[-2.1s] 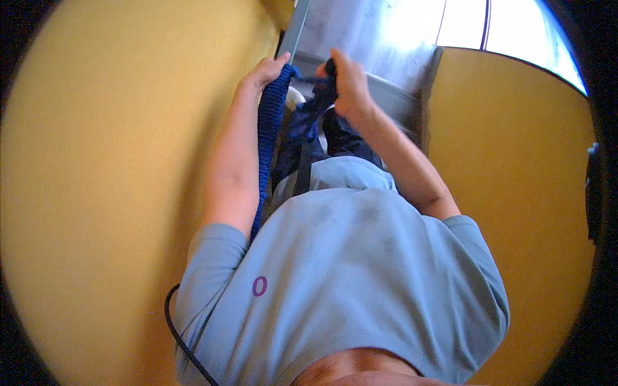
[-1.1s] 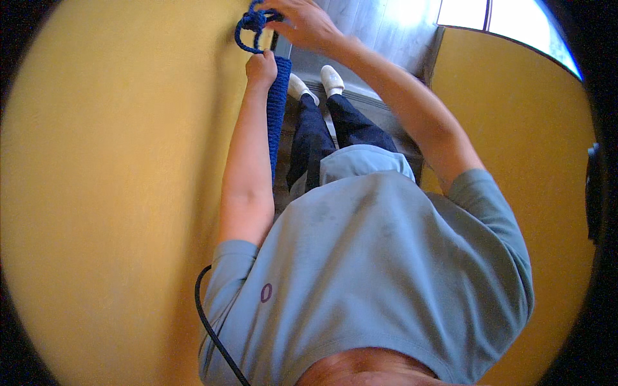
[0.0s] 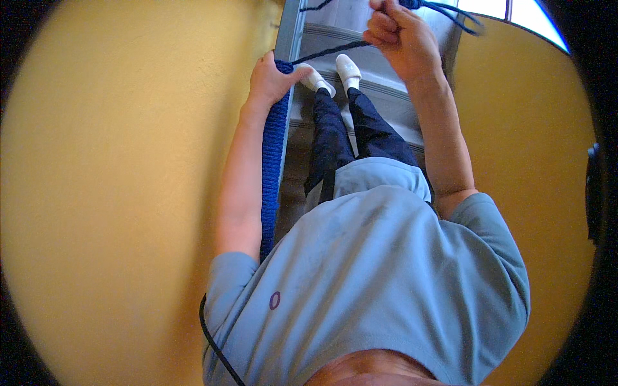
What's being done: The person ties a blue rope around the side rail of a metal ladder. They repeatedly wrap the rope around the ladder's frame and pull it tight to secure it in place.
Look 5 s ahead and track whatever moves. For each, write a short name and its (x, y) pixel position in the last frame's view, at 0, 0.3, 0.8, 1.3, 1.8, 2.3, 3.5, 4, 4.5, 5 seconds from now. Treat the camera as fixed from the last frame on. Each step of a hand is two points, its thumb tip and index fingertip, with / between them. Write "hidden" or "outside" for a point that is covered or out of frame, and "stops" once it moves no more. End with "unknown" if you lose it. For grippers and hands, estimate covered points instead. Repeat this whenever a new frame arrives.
blue rope: (359, 44) (382, 17) (248, 26) (278, 77) (299, 59) (243, 34) (296, 90) (290, 59) (366, 35) (420, 49)
left hand: (301, 66)/(278, 59) (313, 58)/(289, 57) (288, 48)/(283, 62) (268, 60)/(291, 71) (296, 63)/(277, 67) (268, 46)/(264, 61) (266, 73)/(279, 81) (282, 54)/(272, 58) (285, 48)/(271, 52) (303, 65)/(294, 68)
right hand: (376, 5)/(363, 15) outside/(298, 18) (278, 18)/(284, 23) (305, 30)/(293, 40) (300, 8)/(299, 26) unknown

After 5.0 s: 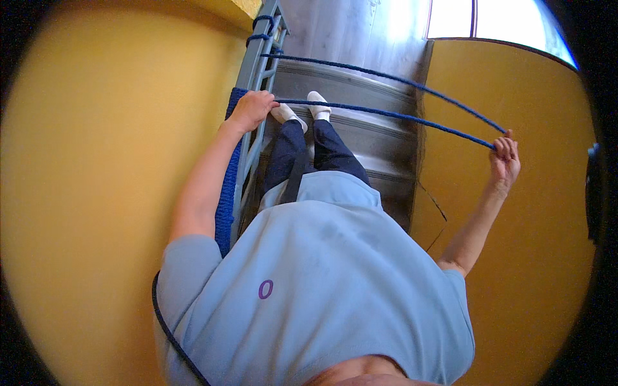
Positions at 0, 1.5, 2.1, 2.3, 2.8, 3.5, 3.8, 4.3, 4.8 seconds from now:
blue rope: (406, 118) (257, 61) (316, 27) (295, 54) (294, 27) (292, 26) (287, 53) (299, 57) (328, 55)
left hand: (280, 106)/(270, 106) (282, 94)/(274, 95) (290, 82)/(276, 86) (289, 87)/(276, 90) (298, 86)/(285, 88) (303, 82)/(290, 85) (293, 72)/(288, 64) (291, 65)/(285, 47) (299, 67)/(290, 65)
right hand: (515, 143)/(509, 135) (329, 29)/(328, 36) unknown

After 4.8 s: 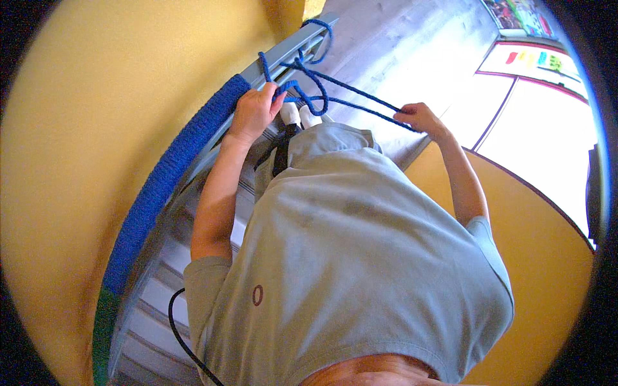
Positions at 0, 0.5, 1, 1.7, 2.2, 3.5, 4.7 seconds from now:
blue rope: (319, 95) (343, 131) (312, 125) (303, 115) (260, 82) (327, 136) (305, 82)
left hand: (283, 96)/(274, 91) (291, 106)/(288, 98) (281, 74)/(279, 91) (276, 83)/(271, 95) (271, 84)/(268, 94) (307, 113)/(292, 115) (282, 85)/(278, 81)
right hand: (394, 116)/(399, 121) (409, 171)/(408, 172) (403, 165)/(405, 171) (363, 132)/(362, 124) (253, 88)/(254, 83) (437, 231)/(434, 231) (304, 70)/(308, 90)

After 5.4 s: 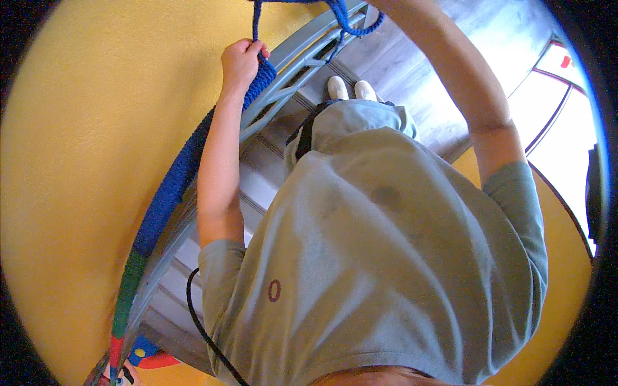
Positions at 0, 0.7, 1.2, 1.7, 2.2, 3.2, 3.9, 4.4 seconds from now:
blue rope: (258, 14) (296, 52) (314, 52) (308, 54) (308, 61) (460, 172) (324, 94) (348, 82)
left hand: (262, 43)/(265, 51) (286, 59)/(282, 56) (282, 61)/(278, 66) (278, 67)/(284, 77) (277, 71)/(283, 81) (330, 96)/(330, 83) (323, 103)/(314, 109) (327, 99)/(321, 102)
right hand: outside (272, 44)/(270, 47) (321, 75)/(318, 67) (299, 74)/(280, 59) (294, 84)/(289, 85) (511, 201)/(506, 206) (326, 97)/(320, 99) (342, 100)/(345, 113)

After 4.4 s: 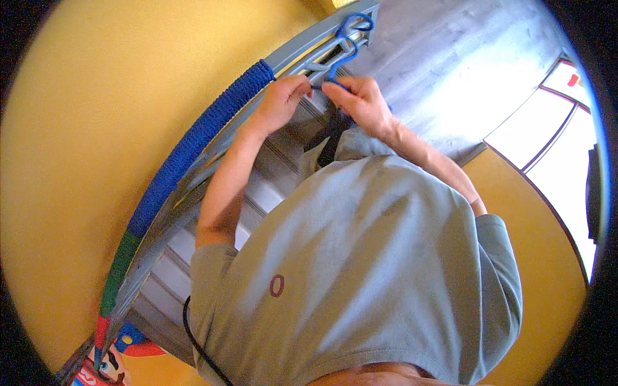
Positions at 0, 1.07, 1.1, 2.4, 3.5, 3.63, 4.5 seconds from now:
blue rope: (333, 71) (269, 30) (268, 31) (285, 46) (284, 44) (287, 44) (278, 99)
left hand: (312, 88)/(307, 91) (274, 34)/(272, 36) (274, 34)/(272, 36) (258, 37)/(262, 46) (269, 53)/(272, 62) (268, 60)/(272, 66) (278, 60)/(262, 62)
right hand: (324, 87)/(329, 101) (278, 6)/(252, 26) (281, 7)/(251, 26) (310, 37)/(313, 34) (302, 63)/(297, 70) (283, 53)/(270, 58) (269, 108)/(279, 116)

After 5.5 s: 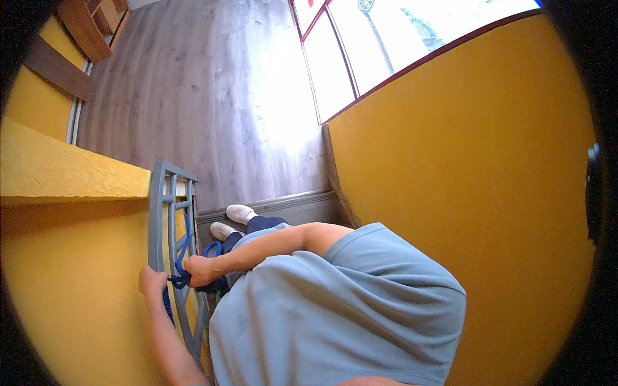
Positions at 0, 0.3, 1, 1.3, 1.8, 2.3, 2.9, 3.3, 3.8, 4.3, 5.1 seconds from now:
blue rope: (183, 276) (180, 280) (188, 260) (164, 251) (145, 244) (136, 261) (146, 247) (160, 275) (218, 261) (222, 276) (134, 250)
left hand: (163, 277)/(155, 273) (159, 275)/(148, 272) (183, 281)/(166, 269) (167, 264)/(155, 267) (148, 257)/(150, 265) (156, 262)/(151, 268) (153, 267)/(152, 276) (153, 271)/(165, 279) (156, 269)/(167, 272) (172, 265)/(158, 266) (160, 259)/(159, 272)
right hand: (190, 286)/(194, 279) (190, 286)/(194, 281) (168, 264)/(181, 258) (145, 263)/(156, 253) (103, 254)/(117, 260) (100, 249)/(111, 269) (165, 236)/(172, 243) (156, 248)/(153, 260) (224, 262)/(235, 256) (215, 291)/(237, 289) (103, 228)/(119, 231)

